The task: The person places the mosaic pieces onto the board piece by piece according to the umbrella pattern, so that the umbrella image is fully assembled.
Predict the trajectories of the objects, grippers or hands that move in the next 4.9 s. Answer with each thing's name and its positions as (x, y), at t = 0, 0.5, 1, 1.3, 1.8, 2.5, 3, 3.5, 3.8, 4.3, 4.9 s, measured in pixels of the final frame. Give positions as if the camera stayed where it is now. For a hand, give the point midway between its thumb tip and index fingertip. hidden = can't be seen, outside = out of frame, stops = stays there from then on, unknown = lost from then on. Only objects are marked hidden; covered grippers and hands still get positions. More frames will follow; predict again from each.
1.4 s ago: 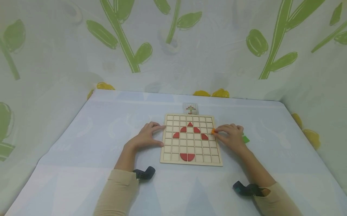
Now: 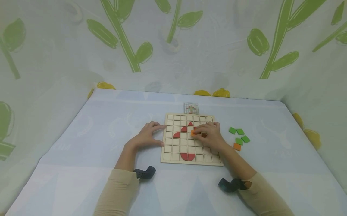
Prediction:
right hand: (192, 136) (189, 137) (189, 138) (191, 137) (198, 137) (211, 140) (221, 143) (228, 146) (233, 149) (236, 150) (229, 149)

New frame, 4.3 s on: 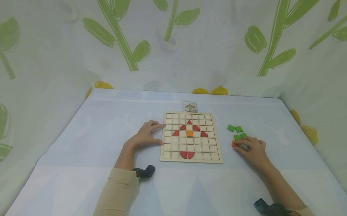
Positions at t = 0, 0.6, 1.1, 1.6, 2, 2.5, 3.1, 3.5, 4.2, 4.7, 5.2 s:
orange square tile: (235, 144) (229, 144) (221, 142) (214, 142) (209, 141) (201, 142) (192, 145) (190, 148) stops
right hand: (234, 147) (228, 147) (220, 144) (213, 143) (208, 143) (199, 145) (191, 148) (188, 150) (188, 150) (193, 146) (203, 140)

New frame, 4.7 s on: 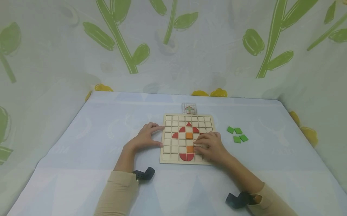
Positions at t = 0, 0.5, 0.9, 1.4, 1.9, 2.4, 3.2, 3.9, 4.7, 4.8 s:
green square tile: (230, 130) (230, 130) (230, 130) (230, 130) (230, 130) (228, 130) (219, 128) (207, 127) (193, 128) (192, 129)
right hand: (193, 148) (202, 142) (211, 138) (222, 133) (229, 131) (228, 130) (218, 129) (205, 128) (192, 130) (190, 130)

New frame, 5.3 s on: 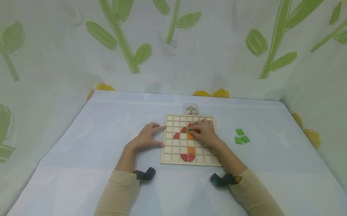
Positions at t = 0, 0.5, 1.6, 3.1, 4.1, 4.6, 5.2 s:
green square tile: (239, 140) (239, 140) (239, 140) (239, 140) (239, 141) (234, 141) (228, 140)
right hand: (188, 132) (187, 131) (203, 130) (230, 139) (237, 144) (233, 143) (227, 142)

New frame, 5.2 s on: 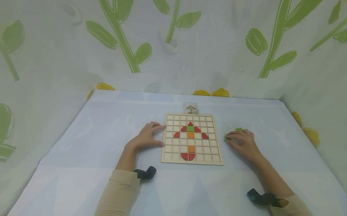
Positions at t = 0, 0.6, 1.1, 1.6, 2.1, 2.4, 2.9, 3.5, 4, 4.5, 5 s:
green square tile: (228, 139) (220, 137) (212, 135) (204, 133) (199, 134) stops
right hand: (227, 141) (220, 139) (212, 137) (204, 136) (198, 136) (196, 137) (197, 137) (198, 137) (204, 136) (213, 135) (222, 136)

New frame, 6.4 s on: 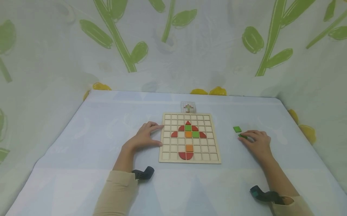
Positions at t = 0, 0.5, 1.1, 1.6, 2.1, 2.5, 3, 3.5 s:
green square tile: (242, 136) (241, 137) (237, 137) (232, 136) (226, 135) (222, 135) (215, 136) (208, 136)
right hand: (241, 138) (240, 138) (236, 138) (231, 138) (225, 138) (221, 137) (214, 138) (207, 138)

